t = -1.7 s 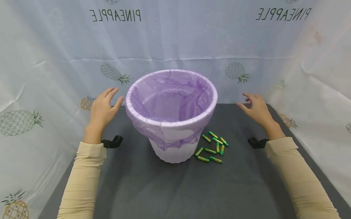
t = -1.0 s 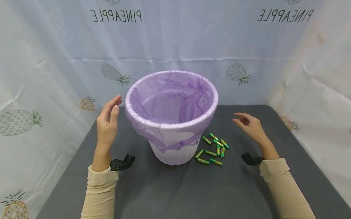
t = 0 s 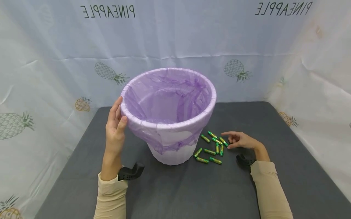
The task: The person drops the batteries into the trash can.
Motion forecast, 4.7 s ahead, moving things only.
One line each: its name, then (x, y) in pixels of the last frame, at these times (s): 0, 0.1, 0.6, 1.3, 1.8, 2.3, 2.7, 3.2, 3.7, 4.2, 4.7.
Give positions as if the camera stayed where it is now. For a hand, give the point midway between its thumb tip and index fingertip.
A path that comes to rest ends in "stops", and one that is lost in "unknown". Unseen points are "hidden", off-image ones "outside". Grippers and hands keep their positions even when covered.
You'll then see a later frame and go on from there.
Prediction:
green and yellow battery: (224, 142) (224, 142) (224, 142) (224, 137) (224, 126) (226, 115) (226, 106) (223, 97) (218, 93) (212, 92) hidden
right hand: (227, 142) (226, 142) (225, 144) (226, 139) (226, 127) (227, 116) (228, 108) (225, 99) (219, 94) (213, 94) (213, 94)

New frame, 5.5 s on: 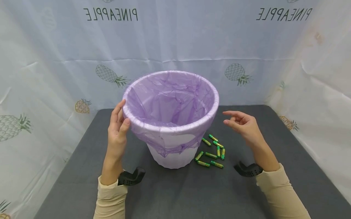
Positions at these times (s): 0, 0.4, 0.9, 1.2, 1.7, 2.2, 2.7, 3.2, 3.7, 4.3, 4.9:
green and yellow battery: (223, 154) (223, 154) (223, 154) (223, 154) (223, 154) (223, 154) (223, 156) (224, 156) (224, 156) (224, 154) (223, 143)
right hand: (225, 119) (225, 130) (223, 140) (224, 145) (225, 152) (225, 155) (224, 157) (224, 157) (225, 158) (226, 155) (225, 144)

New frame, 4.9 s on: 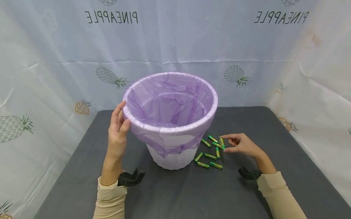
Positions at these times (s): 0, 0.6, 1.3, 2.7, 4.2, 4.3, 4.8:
green and yellow battery: (222, 144) (222, 132) (221, 120) (219, 97) hidden hidden hidden
right hand: (224, 145) (223, 134) (223, 120) (221, 98) (224, 106) (224, 108) (223, 120)

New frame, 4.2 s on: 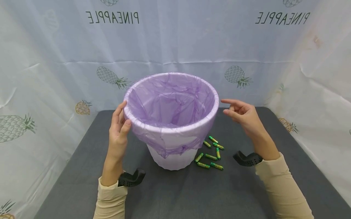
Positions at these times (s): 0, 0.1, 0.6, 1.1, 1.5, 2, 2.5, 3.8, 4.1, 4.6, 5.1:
green and yellow battery: (218, 146) (218, 146) (218, 146) (218, 146) (218, 146) (218, 146) (218, 146) (219, 144) (220, 141) (222, 134) (221, 129)
right hand: (224, 106) (224, 109) (224, 121) (224, 127) (222, 134) (222, 141) (222, 145) (223, 147) (223, 144) (225, 137) (225, 132)

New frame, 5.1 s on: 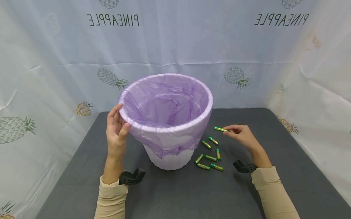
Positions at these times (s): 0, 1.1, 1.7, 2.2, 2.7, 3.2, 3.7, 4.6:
green and yellow battery: (220, 130) (221, 114) (224, 106) (223, 101) (213, 99) (204, 100) hidden hidden
right hand: (225, 133) (227, 119) (231, 110) (230, 105) (219, 102) (211, 100) (211, 101) (220, 111)

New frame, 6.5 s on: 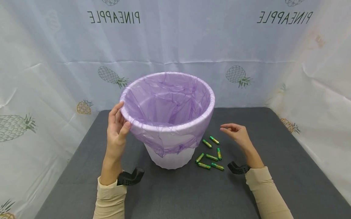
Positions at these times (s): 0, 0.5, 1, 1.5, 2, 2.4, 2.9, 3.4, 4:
green and yellow battery: (214, 140) (214, 140) (214, 140) (214, 140) (214, 140) (214, 140) (214, 139) (215, 137) (217, 131)
right hand: (223, 129) (221, 134) (219, 140) (219, 142) (218, 143) (219, 142) (220, 142) (220, 140) (222, 134)

